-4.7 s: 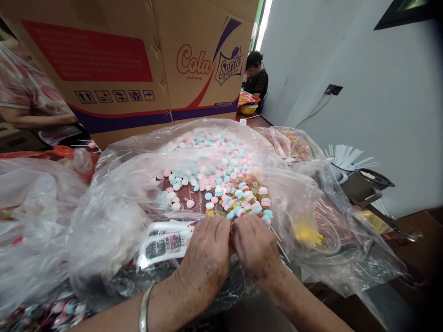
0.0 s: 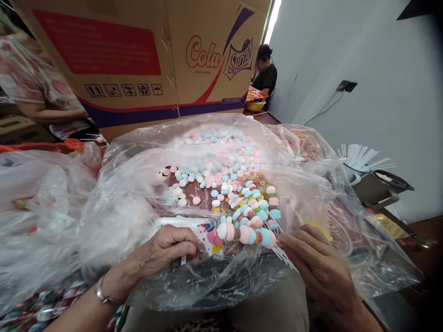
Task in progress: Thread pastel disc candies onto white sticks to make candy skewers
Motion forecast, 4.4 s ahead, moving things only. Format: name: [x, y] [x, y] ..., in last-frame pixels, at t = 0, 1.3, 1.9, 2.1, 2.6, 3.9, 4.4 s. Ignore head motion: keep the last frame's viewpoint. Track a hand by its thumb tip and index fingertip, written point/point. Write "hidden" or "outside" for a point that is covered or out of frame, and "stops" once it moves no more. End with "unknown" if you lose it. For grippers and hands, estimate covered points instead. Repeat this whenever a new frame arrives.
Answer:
printed clear candy wrapper: [204, 240] [207, 255] [216, 267] [216, 263] [213, 269] [215, 275] [199, 299]
pastel candy skewer: [246, 235] [231, 250] [225, 262] [222, 261] [216, 267] [211, 276] [200, 293]
left hand: [199, 247]/[197, 261] [213, 268]/[210, 267] [224, 285]/[218, 281] [220, 276]/[214, 276] [221, 289]/[217, 284] [229, 242]/[223, 252] [224, 263]/[227, 279]
right hand: [285, 243]/[274, 241] [266, 243]/[258, 246] [241, 251]/[247, 261] [239, 252]/[246, 263] [232, 258]/[242, 268] [224, 249]/[229, 257] [227, 258]/[224, 266]

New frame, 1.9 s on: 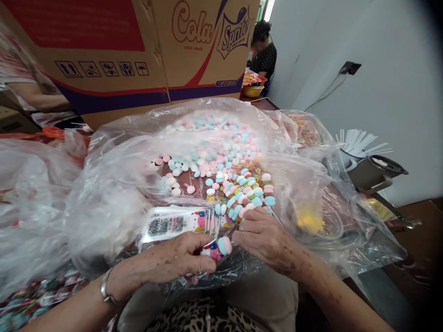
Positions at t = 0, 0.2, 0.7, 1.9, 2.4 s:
printed clear candy wrapper: [206, 254] [207, 249] [203, 255] [203, 262] [190, 281]
pastel candy skewer: [217, 248] [215, 248] [209, 253] [203, 262] [192, 278]
left hand: [216, 269]/[211, 266] [213, 261]/[207, 261] [214, 273]/[211, 268] [221, 229]/[215, 239] [216, 249]/[219, 264]
right hand: [234, 237]/[240, 246] [232, 238]/[239, 249] [225, 244]/[235, 253] [217, 236]/[221, 243] [219, 244]/[216, 252]

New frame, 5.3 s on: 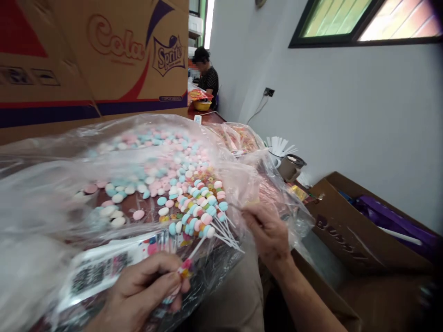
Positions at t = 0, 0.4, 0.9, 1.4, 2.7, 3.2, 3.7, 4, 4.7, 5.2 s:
printed clear candy wrapper: [176, 281] [158, 295] [151, 299] [126, 331] [110, 259] hidden hidden hidden hidden hidden
pastel candy skewer: [176, 281] [158, 295] [153, 294] [129, 330] [110, 259] hidden hidden hidden hidden hidden
printed clear candy wrapper: [107, 267] [107, 267] [107, 267] [107, 267] [107, 267] [107, 267] [100, 272] [132, 264] [160, 265] [161, 255]
gold twist tie: [239, 208] [165, 251] hidden hidden [111, 306] hidden hidden hidden hidden hidden
left hand: [186, 271]/[184, 283] [177, 251]/[173, 255] [181, 250]/[173, 256] [170, 317]/[174, 313] [102, 264]/[116, 248] unknown
right hand: [246, 213]/[240, 216] [185, 249]/[188, 270] [176, 272]/[167, 265] [172, 308]/[172, 305] [129, 287]/[132, 303] [146, 237]/[138, 238] [140, 237]/[133, 246] [149, 259]/[143, 271] [186, 239]/[187, 258] [228, 208]/[227, 215]

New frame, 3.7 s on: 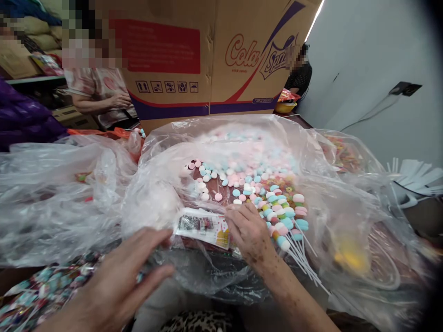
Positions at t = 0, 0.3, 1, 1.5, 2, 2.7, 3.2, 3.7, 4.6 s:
printed clear candy wrapper: [202, 227] [222, 234] [245, 247] [240, 239] [227, 229] [230, 247] [230, 263] [224, 253] [234, 273]
pastel candy skewer: hidden hidden hidden [286, 208] [277, 233] [256, 249] [254, 262] [244, 256] [241, 273]
left hand: [185, 260]/[183, 227] [220, 238]/[216, 247] [235, 242]/[231, 259] [230, 236]/[227, 253] [218, 226]/[216, 240] [227, 242]/[221, 256] [238, 280]/[236, 271] [235, 271]/[237, 258] [255, 314]/[246, 284]
right hand: [231, 215]/[223, 220] [240, 238]/[235, 245] [279, 239]/[275, 257] [312, 228]/[307, 235] [330, 252]/[318, 249] [303, 251]/[292, 253] [299, 252]/[299, 268] [293, 258]/[293, 274] [270, 267]/[268, 282]

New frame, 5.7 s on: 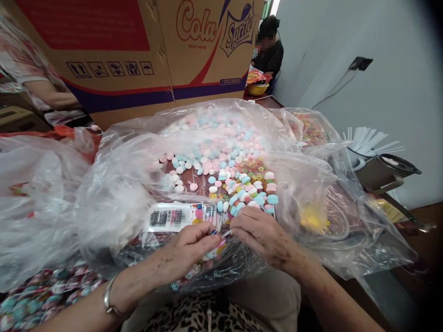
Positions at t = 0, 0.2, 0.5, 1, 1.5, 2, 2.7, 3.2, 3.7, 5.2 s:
printed clear candy wrapper: [202, 260] [205, 257] [209, 241] [204, 251] [191, 278] [186, 280] [212, 252] [212, 252] [212, 258] hidden
pastel candy skewer: [202, 260] [205, 257] [207, 245] [204, 251] [193, 275] [188, 279] [212, 252] [212, 252] [213, 256] hidden
gold twist tie: hidden hidden hidden hidden hidden hidden hidden [326, 220] [378, 195] hidden
left hand: [224, 239]/[219, 251] [224, 232]/[216, 248] [215, 221]/[210, 240] [217, 227]/[213, 238] [218, 247]/[223, 264] [230, 259]/[216, 269] [224, 238]/[215, 254] [228, 240]/[217, 254] [232, 238]/[222, 250] [225, 232]/[227, 238]
right hand: [232, 228]/[230, 234] [230, 231]/[231, 240] [225, 224]/[225, 212] [220, 232]/[222, 234] [226, 236]/[220, 247] [228, 263]/[218, 248] [329, 209]/[323, 210] [327, 209]/[320, 215] [375, 206]/[360, 203] [237, 233]/[226, 233]

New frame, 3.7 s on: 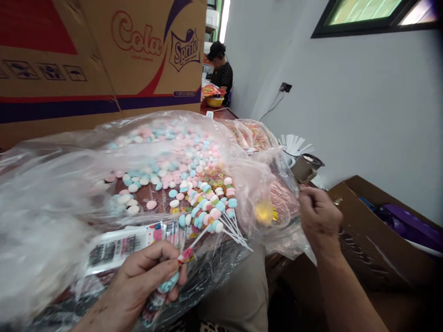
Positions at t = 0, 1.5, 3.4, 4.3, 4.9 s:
printed clear candy wrapper: [119, 249] [119, 249] [120, 251] [170, 248] [185, 249]
left hand: [186, 256]/[179, 272] [184, 249]/[185, 256] [86, 298]/[88, 257] [161, 245]/[164, 256] [163, 257]/[168, 267]
right hand: [299, 196]/[291, 195] [194, 248]/[185, 250] [156, 220]/[152, 226] [191, 228]/[197, 250] [238, 215]/[237, 221]

